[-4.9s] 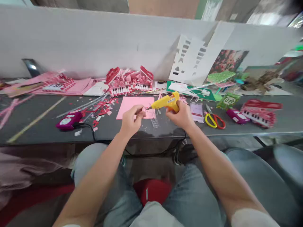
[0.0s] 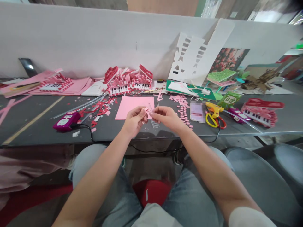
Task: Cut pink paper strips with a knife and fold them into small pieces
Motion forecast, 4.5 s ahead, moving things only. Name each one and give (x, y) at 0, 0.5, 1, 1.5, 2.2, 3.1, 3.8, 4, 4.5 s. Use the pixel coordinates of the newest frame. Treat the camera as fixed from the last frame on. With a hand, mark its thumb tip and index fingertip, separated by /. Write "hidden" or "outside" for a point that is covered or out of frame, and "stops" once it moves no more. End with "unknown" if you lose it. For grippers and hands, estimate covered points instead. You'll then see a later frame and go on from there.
small folded pink paper piece: (148, 112) (147, 111) (148, 111) (147, 112) (148, 112) (177, 118) hidden hidden hidden
left hand: (148, 110)/(148, 110) (147, 110)/(147, 111) (148, 113)/(147, 114) (151, 115)/(147, 115) (152, 116)/(151, 110) (152, 120)/(152, 119) (151, 122)/(152, 121) stops
right hand: (149, 114)/(153, 116) (146, 111)/(150, 117) (147, 112)/(150, 118) (147, 113)/(151, 119) (148, 112)/(150, 117) (178, 120)/(180, 121) (178, 118)/(181, 121) (179, 119)/(181, 122) (179, 120)/(179, 123)

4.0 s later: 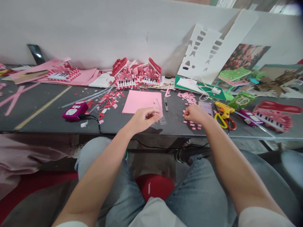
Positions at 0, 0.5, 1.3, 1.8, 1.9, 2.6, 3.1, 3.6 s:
left hand: (161, 117)/(161, 116) (159, 116)/(159, 116) (156, 116)/(157, 111) (156, 118)/(156, 114) (155, 118)/(156, 114) (156, 118)/(158, 114) stops
right hand: (187, 116)/(189, 120) (186, 117)/(187, 121) (165, 112)/(161, 112) (162, 113)/(159, 113) (163, 114)/(160, 114) (163, 113)/(161, 115) (163, 113)/(162, 116) (163, 112)/(160, 113)

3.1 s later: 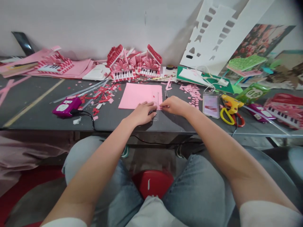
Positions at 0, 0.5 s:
left hand: (155, 113)/(157, 109) (160, 109)/(158, 110)

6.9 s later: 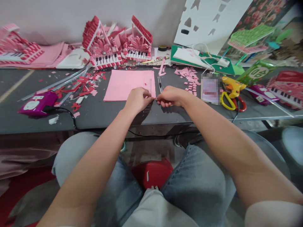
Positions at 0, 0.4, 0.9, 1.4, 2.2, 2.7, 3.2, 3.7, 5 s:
right hand: (155, 102)/(158, 103) (156, 98)/(159, 99) (158, 96)/(154, 98) (157, 96)/(153, 99) (157, 97)/(153, 99) (156, 96)/(153, 98) (157, 97)/(153, 100) (157, 95)/(153, 96) (154, 91)/(152, 93)

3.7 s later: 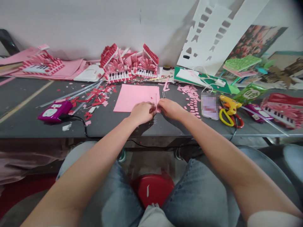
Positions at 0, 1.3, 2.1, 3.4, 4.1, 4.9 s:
narrow pink paper strip: hidden (158, 106) (158, 103) (155, 100) (158, 102) (156, 99)
right hand: (162, 108)/(158, 109) (159, 105)/(158, 106) (160, 105)/(159, 107) (159, 101)/(158, 103) stops

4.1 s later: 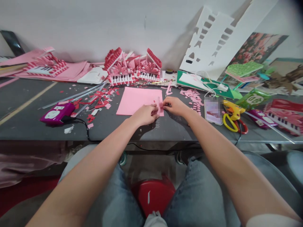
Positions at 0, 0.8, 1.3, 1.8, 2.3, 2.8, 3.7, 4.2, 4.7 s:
narrow pink paper strip: (161, 105) (159, 102) (159, 101) (160, 103) (159, 101) (160, 101) (156, 99) (158, 94) (159, 94)
right hand: (163, 107)/(163, 108) (163, 106)/(163, 108) (162, 105)/(163, 107) (162, 106)/(162, 107) (162, 103)/(161, 104) (163, 105)/(162, 106) (161, 101)/(161, 102) stops

